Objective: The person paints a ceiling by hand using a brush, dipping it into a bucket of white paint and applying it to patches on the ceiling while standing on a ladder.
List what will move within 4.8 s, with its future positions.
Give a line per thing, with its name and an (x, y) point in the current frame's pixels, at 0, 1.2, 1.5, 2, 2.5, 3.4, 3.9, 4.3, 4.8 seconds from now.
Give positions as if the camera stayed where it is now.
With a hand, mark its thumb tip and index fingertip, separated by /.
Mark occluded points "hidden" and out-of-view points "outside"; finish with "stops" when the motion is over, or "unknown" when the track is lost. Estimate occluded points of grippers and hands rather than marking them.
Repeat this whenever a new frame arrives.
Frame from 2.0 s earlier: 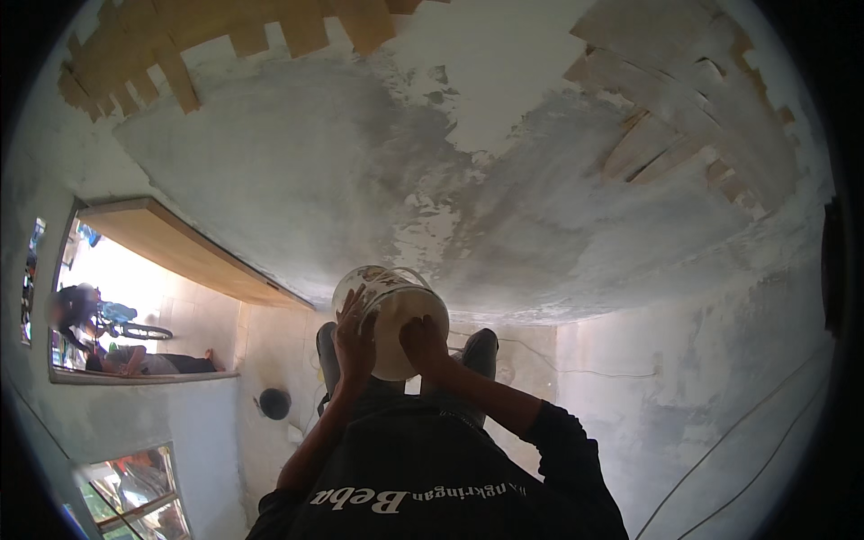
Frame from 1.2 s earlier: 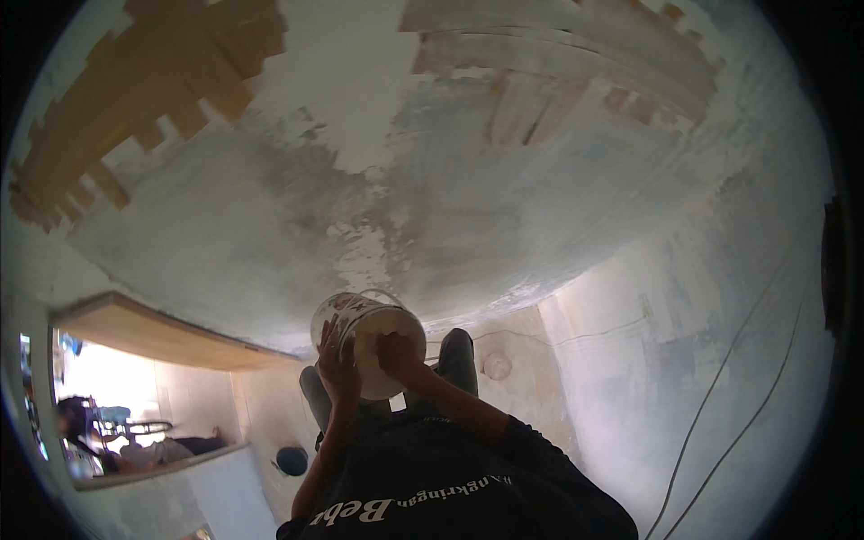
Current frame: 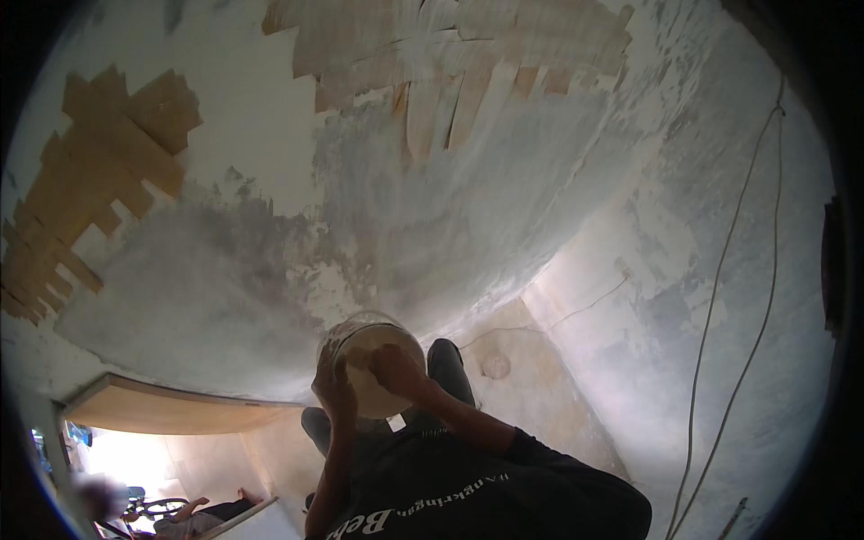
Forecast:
white paint bucket: (373, 364) (336, 357) (329, 367) (330, 369) (327, 373) (318, 375) stops
wooden-handled paintbrush: (363, 359) (373, 297) (373, 256) (386, 294) (371, 248) (351, 226) (373, 298) (354, 249) (345, 247)
left hand: (344, 359)/(337, 344) (293, 357)/(290, 348) (290, 369)/(287, 360) (290, 368)/(289, 363) (290, 369)/(287, 364) (281, 375)/(275, 366) stops
right hand: (376, 371)/(377, 367) (383, 318)/(386, 307) (379, 282)/(387, 276) (392, 312)/(397, 307) (377, 271)/(384, 263) (358, 260)/(364, 253) (375, 313)/(374, 314) (363, 264)/(362, 279) (355, 273)/(356, 288)

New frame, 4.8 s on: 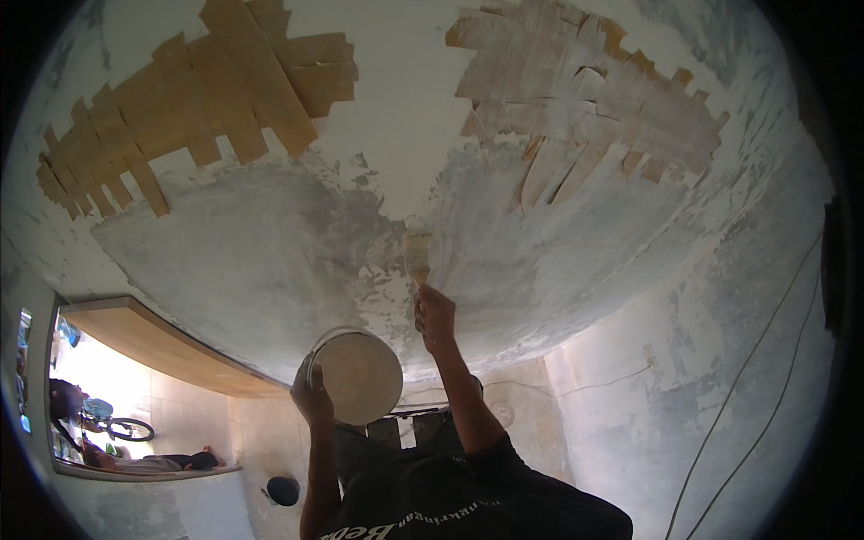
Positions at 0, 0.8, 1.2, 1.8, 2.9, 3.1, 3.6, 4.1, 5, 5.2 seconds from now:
white paint bucket: (354, 377) (362, 379) (367, 379) (366, 379) (364, 379) (366, 380) (364, 381) (370, 376) (386, 373) (386, 372)
wooden-handled paintbrush: (419, 263) (450, 273) (468, 255) (443, 320) (453, 294) (452, 320) (471, 277) (478, 283) (508, 258) (485, 271)
left hand: (316, 366)/(311, 357) (325, 366)/(320, 357) (331, 364)/(326, 356) (331, 363)/(328, 357) (327, 364)/(328, 357) (328, 366)/(329, 359) (325, 366)/(329, 362) (332, 362)/(331, 357) (349, 357)/(346, 347) (346, 358)/(344, 348)
right hand: (421, 290)/(417, 304) (453, 286)/(450, 300) (471, 281)/(463, 299) (447, 328)/(444, 336) (455, 311)/(450, 324) (455, 330)/(452, 340) (474, 289)/(470, 303) (480, 300)/(471, 309) (511, 280)/(504, 297) (492, 291)/(482, 301)

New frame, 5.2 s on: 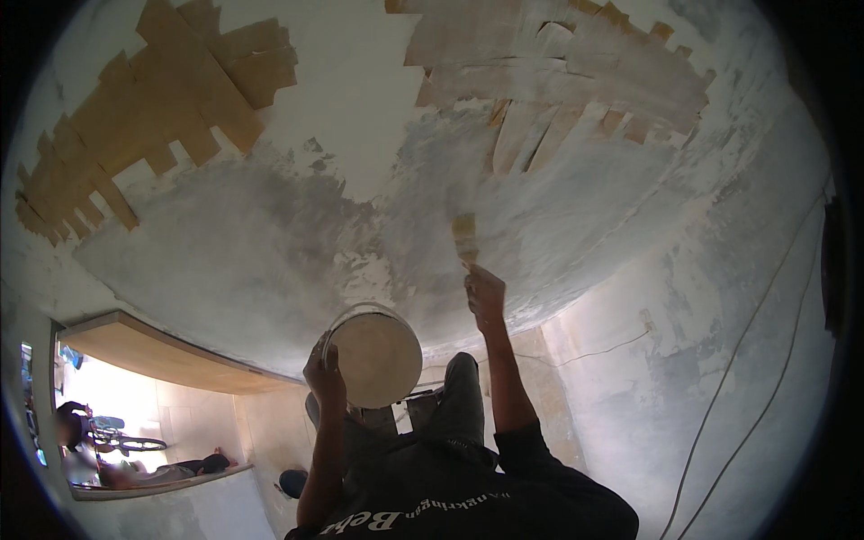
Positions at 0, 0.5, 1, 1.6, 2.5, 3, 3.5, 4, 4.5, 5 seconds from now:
white paint bucket: (373, 358) (351, 369) (344, 372) (342, 374) (338, 372) (338, 373) (335, 374) (336, 370) (332, 368) (326, 373)
wooden-handled paintbrush: (467, 246) (420, 303) (423, 260) (406, 304) (398, 266) (403, 308) (382, 238) (390, 289) (387, 255) (381, 254)
left hand: (332, 347)/(328, 336) (306, 359)/(304, 352) (301, 364)/(303, 361) (300, 369)/(296, 359) (295, 368)/(294, 361) (294, 369)/(291, 361) (293, 370)/(294, 362) (293, 367)/(292, 359) (290, 363)/(290, 358) (287, 373)/(280, 363)
right hand: (475, 266)/(466, 277) (421, 308)/(419, 318) (429, 283)/(423, 300) (409, 315)/(408, 324) (403, 282)/(402, 299) (403, 313)/(404, 324) (390, 262)/(389, 283) (395, 305)/(395, 317) (388, 270)/(385, 289) (387, 278)/(384, 290)

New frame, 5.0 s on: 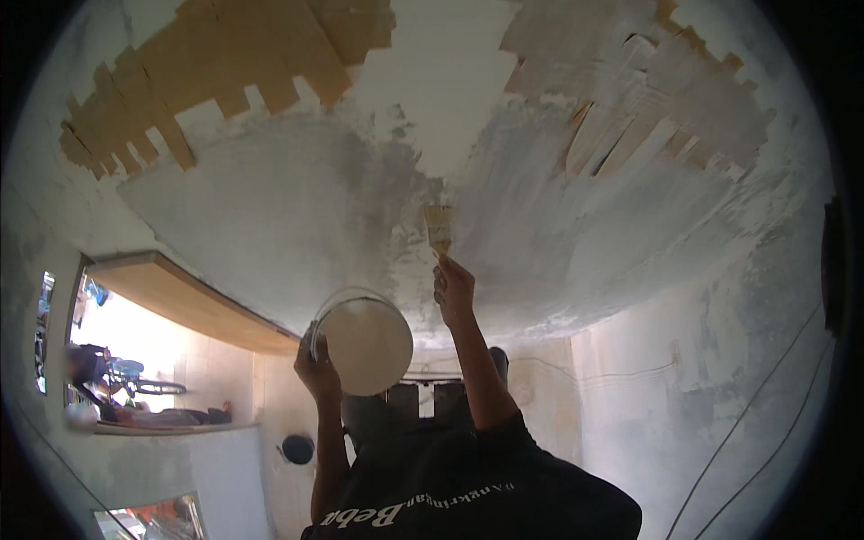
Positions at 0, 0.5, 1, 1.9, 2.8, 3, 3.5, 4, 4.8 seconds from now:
white paint bucket: (362, 344) (367, 344) (384, 358) (401, 363) (405, 365) (404, 367) (398, 364) (391, 365) (386, 365)
wooden-handled paintbrush: (439, 234) (450, 302) (395, 359) hidden hidden hidden hidden (396, 353) (392, 344)
left hand: (322, 338)/(316, 326) (332, 339)/(325, 324) (363, 348)/(357, 334) (388, 360)/(385, 346) (390, 366)/(389, 350) (385, 365)/(382, 350) (375, 360)/(370, 346) (364, 361)/(360, 347) (353, 360)/(348, 350)
right hand: (441, 259)/(436, 270) (466, 322)/(456, 331) (410, 370)/(407, 359) (406, 374)/(414, 368) (415, 370)/(418, 368) (413, 371)/(417, 370) (413, 368)/(417, 365) (405, 372)/(404, 358) (396, 374)/(393, 351)

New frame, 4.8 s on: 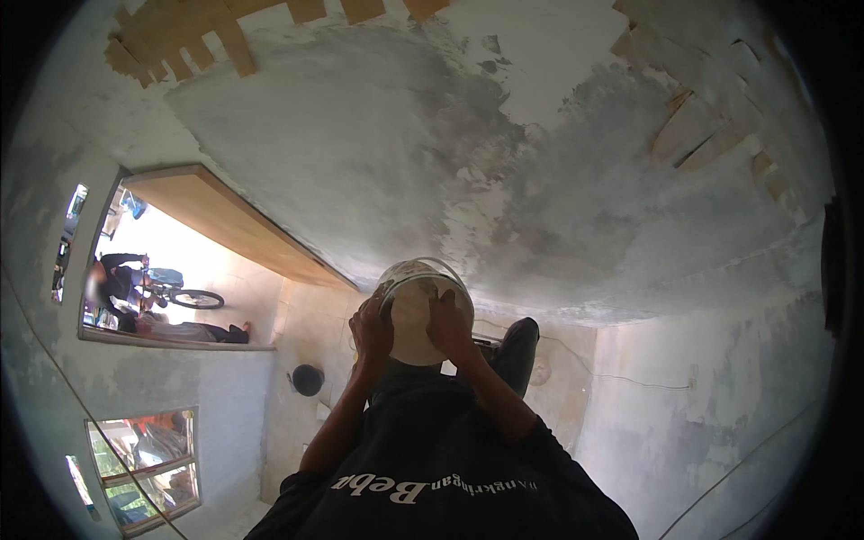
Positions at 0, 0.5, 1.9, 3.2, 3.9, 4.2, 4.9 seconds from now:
wooden-handled paintbrush: (431, 292) (408, 314) (427, 296) hidden hidden hidden hidden
left hand: (388, 300)/(385, 289) (397, 309)/(395, 292) (391, 313)/(384, 299) (403, 315)/(396, 297) (401, 313)/(392, 297) (404, 317)/(397, 297) (408, 324)/(404, 296)
right hand: (427, 324)/(430, 299) (414, 329)/(405, 305) (424, 318)/(424, 297) (434, 320)/(438, 315) (434, 328)/(438, 327) (435, 329)/(439, 327) (440, 326)/(444, 324)

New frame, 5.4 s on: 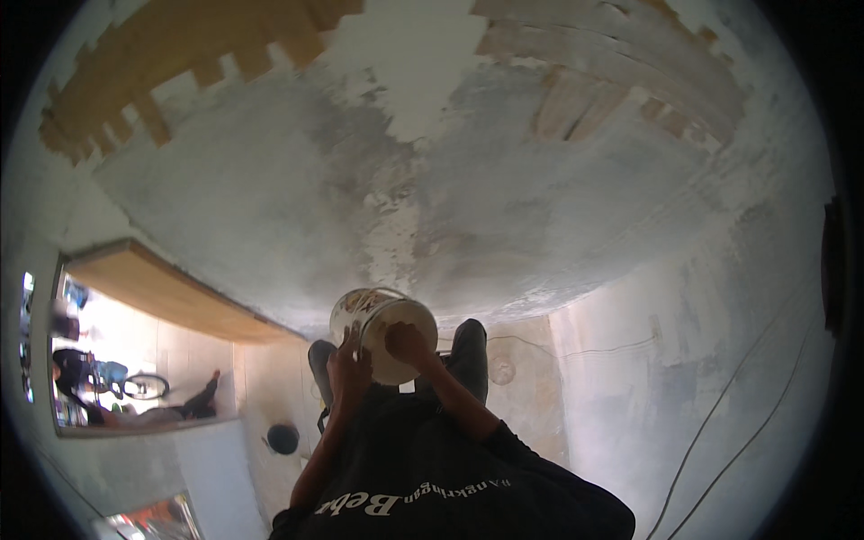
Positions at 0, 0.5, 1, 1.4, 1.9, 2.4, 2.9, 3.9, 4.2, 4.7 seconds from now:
white paint bucket: (385, 335) (393, 333) (405, 333) (400, 329) (401, 326) (410, 319) (419, 315) (405, 304) (401, 309) (396, 309)
wooden-handled paintbrush: hidden (382, 322) (388, 310) (380, 309) (389, 310) (403, 307) (415, 305) (506, 228) (494, 244) (491, 249)
left hand: (364, 348)/(355, 328) (358, 333)/(351, 330) (368, 326)/(364, 324) (366, 323)/(359, 324) (371, 326)/(367, 333) (386, 316)/(380, 309) (385, 307)/(383, 310) (365, 300)/(367, 284) (365, 304)/(366, 287) (355, 309)/(353, 294)
right hand: (387, 340)/(392, 339) (388, 333)/(394, 333) (392, 324)/(395, 324) (388, 312)/(385, 319) (394, 310)/(389, 314) (407, 307)/(404, 315) (429, 320)/(425, 332) (508, 245)/(499, 261) (500, 261)/(494, 274) (492, 259)/(488, 268)

